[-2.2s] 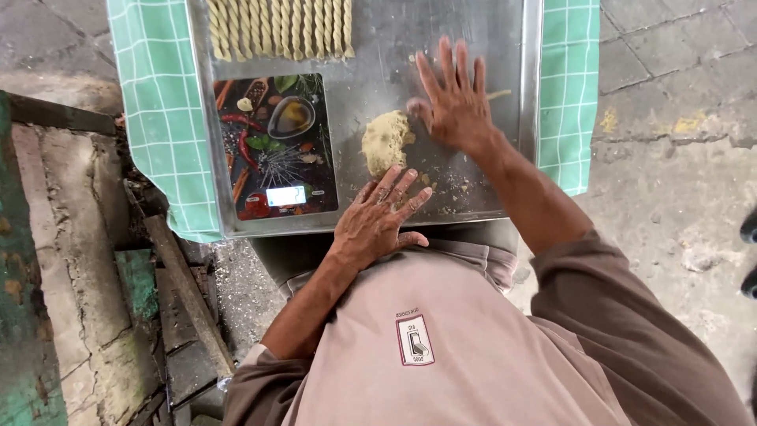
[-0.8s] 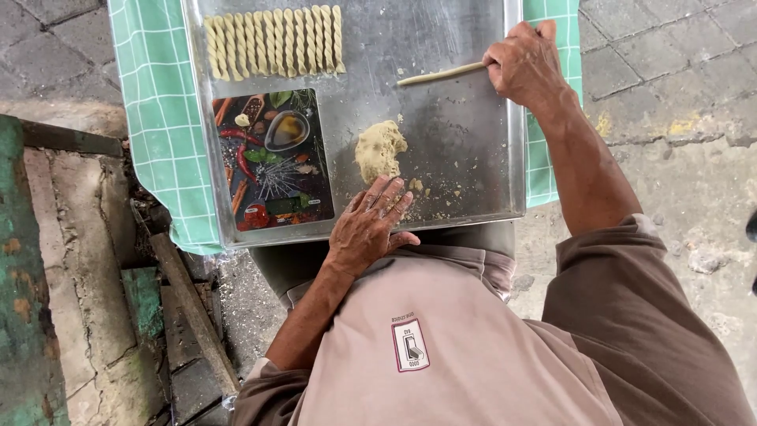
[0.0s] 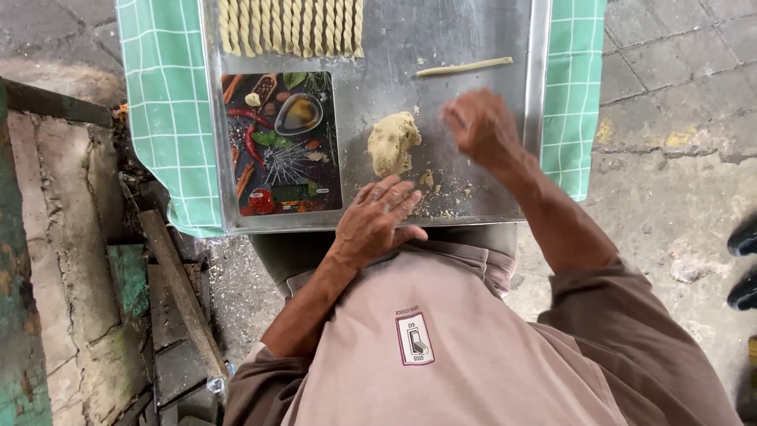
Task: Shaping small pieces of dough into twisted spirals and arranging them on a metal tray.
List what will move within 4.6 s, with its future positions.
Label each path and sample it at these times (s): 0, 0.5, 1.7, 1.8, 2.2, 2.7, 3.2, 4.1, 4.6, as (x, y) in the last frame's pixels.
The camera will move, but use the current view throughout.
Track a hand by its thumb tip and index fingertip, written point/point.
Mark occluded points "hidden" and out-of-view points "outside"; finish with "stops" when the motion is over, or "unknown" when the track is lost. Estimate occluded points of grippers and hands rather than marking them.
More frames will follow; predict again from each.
rolled dough strand: (465, 66) (460, 68) (450, 19) (452, 28) (457, 68) (458, 73) (451, 69) (454, 82) (452, 67)
left hand: (427, 231)/(419, 193) (402, 76)/(407, 76) (397, 205)/(403, 194) (393, 203)/(402, 194) (412, 209)/(409, 192) (429, 82)/(437, 65) (418, 71)/(422, 55) (429, 130)/(439, 90) (424, 101)/(437, 58)
right hand: (439, 115)/(458, 126) (430, 69)/(434, 67) outside unknown

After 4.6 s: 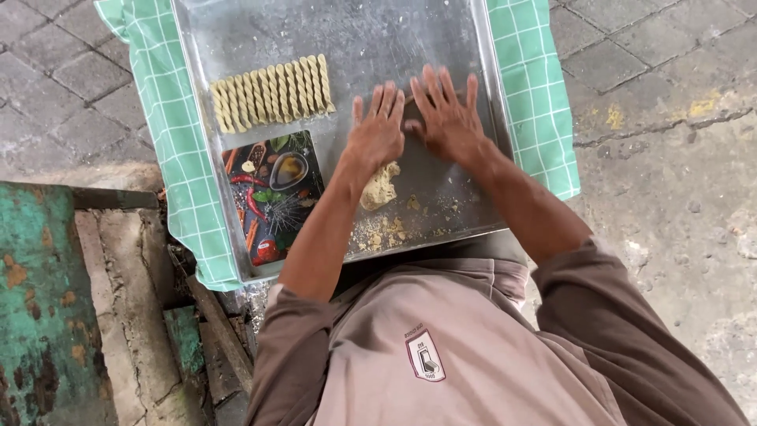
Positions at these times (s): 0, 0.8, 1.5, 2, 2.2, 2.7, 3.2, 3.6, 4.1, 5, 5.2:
rolled dough strand: (414, 98) (420, 125) (413, 149) (408, 156) (408, 160) (399, 176) (404, 171) (412, 172) (413, 171) (399, 168) (392, 172)
left hand: (397, 132)/(401, 92) (360, 162)/(369, 143) (401, 175)/(408, 168) (412, 191)/(416, 174) (399, 185)/(414, 173) (390, 182)/(401, 176) (379, 182)/(402, 181) (377, 182)/(404, 177) (399, 191)/(406, 176) (383, 183)/(392, 182) (374, 181)/(383, 184)
right hand: (405, 117)/(411, 81) (421, 117)/(417, 116) (413, 153)/(402, 141) (411, 152)/(405, 146) (408, 153)/(402, 148) (398, 169)/(391, 164) (410, 156)/(402, 151) (419, 156)/(409, 153) (416, 157)/(406, 152) (408, 157)/(405, 155) (406, 189)/(402, 174)

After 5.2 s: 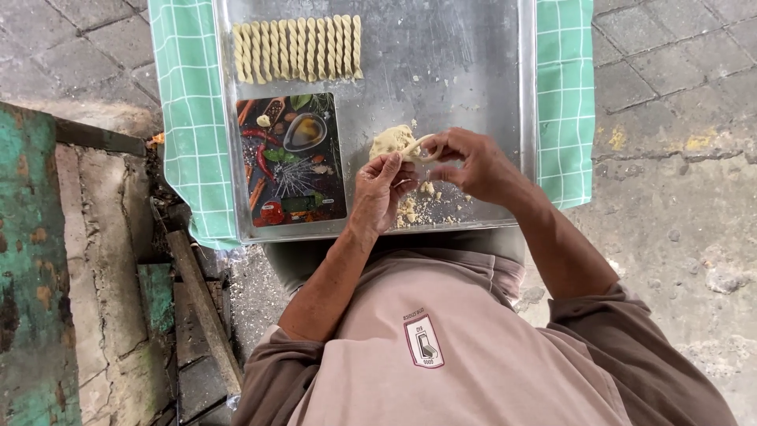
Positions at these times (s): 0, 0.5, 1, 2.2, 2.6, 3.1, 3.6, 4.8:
rolled dough strand: (418, 148) (420, 167) (410, 166) (408, 177) (405, 175) (405, 174) (404, 173) (396, 78)
left hand: (397, 155)/(405, 160) (399, 159)/(404, 166) (390, 160)/(392, 169) (383, 159)/(391, 167) (381, 161)/(388, 169) (376, 161)/(385, 169) (375, 160)/(382, 168) (382, 100)/(380, 98)
right hand: (430, 167)/(429, 152) (432, 161)/(432, 155) (420, 186)/(422, 172) (420, 188)/(421, 182) (422, 180)/(426, 171) (422, 177)/(423, 173) (418, 182)/(420, 168) (412, 50)/(411, 57)

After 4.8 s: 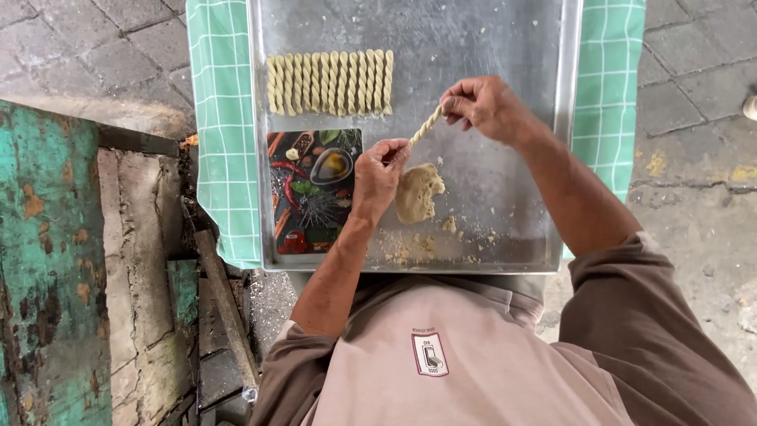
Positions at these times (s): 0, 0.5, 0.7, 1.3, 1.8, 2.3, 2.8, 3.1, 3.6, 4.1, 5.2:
rolled dough strand: (425, 125) (400, 84) stops
left hand: (409, 149)/(408, 145) (395, 119)/(396, 114) (388, 118)/(395, 111) (389, 122)/(393, 106) (396, 120)/(392, 106) (389, 134)/(392, 117) (383, 134)/(385, 117) (373, 116)/(377, 104) (364, 135)/(369, 122) (369, 162)/(375, 149) (404, 146)/(400, 134)
right hand: (443, 103)/(442, 108) (401, 51)/(402, 61) (399, 44)/(398, 54) (389, 54)/(397, 24) (394, 44)/(398, 27) (411, 93)/(408, 101) (404, 118)/(396, 113) (390, 122)/(397, 117) (408, 135)/(405, 130) (411, 127)/(394, 116) (416, 94)/(401, 87)

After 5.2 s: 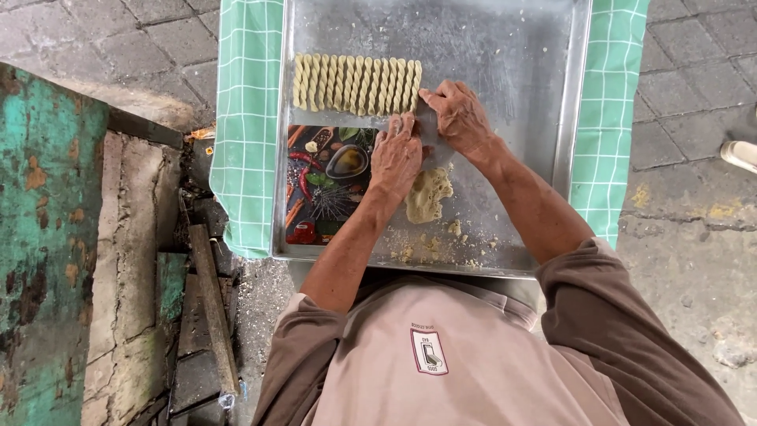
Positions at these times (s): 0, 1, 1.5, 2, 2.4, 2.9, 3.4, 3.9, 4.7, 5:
small dough scrap: hidden hidden hidden hidden hidden (452, 227) (474, 228) (462, 230) (444, 222) (441, 214)
left hand: (420, 148)/(416, 136) (428, 217)/(428, 200) (423, 216)/(422, 198) (419, 213)/(422, 198) (417, 215)/(422, 199) (444, 232)/(441, 209) (470, 238)/(471, 227) (461, 239)/(462, 234) (408, 219)/(425, 219) (312, 158)/(307, 141)
right hand: (435, 100)/(422, 93) (450, 178)/(448, 175) (453, 192)/(451, 189) (431, 204)/(437, 196) (441, 201)/(439, 202) (460, 227)/(450, 219) (474, 224)/(476, 223) (469, 230)/(469, 225) (449, 227)/(447, 220) (448, 215)/(441, 209)

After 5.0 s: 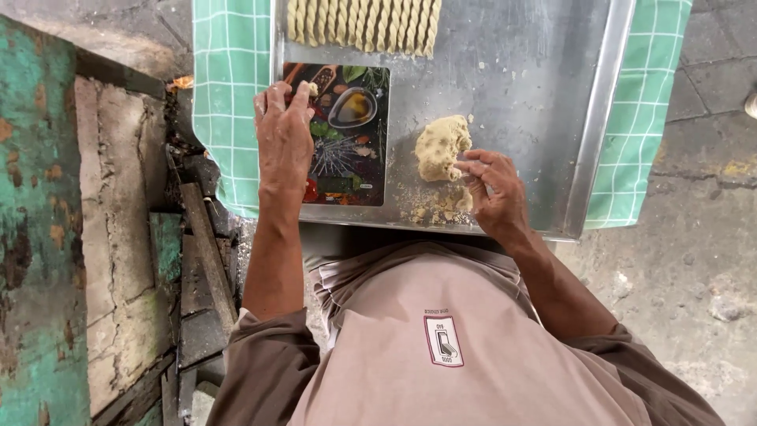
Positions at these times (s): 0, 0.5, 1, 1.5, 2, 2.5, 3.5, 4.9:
small dough ball: (310, 89) (375, 135) (443, 184) (451, 192) (448, 182) (449, 179) (309, 84) (309, 84)
left hand: (310, 106)/(304, 86) (366, 115)/(368, 119) (447, 195)/(449, 187) (452, 195)/(456, 189) (446, 182)/(445, 173) (453, 181)/(453, 170) (290, 85)/(291, 76) (342, 186)/(350, 187)
right hand: (465, 172)/(457, 164) (454, 165)/(450, 160) (446, 188)/(445, 181) (450, 189)/(457, 180) (449, 181)/(450, 175) (453, 175)/(453, 177) (482, 167)/(472, 168) (454, 172)/(456, 171)

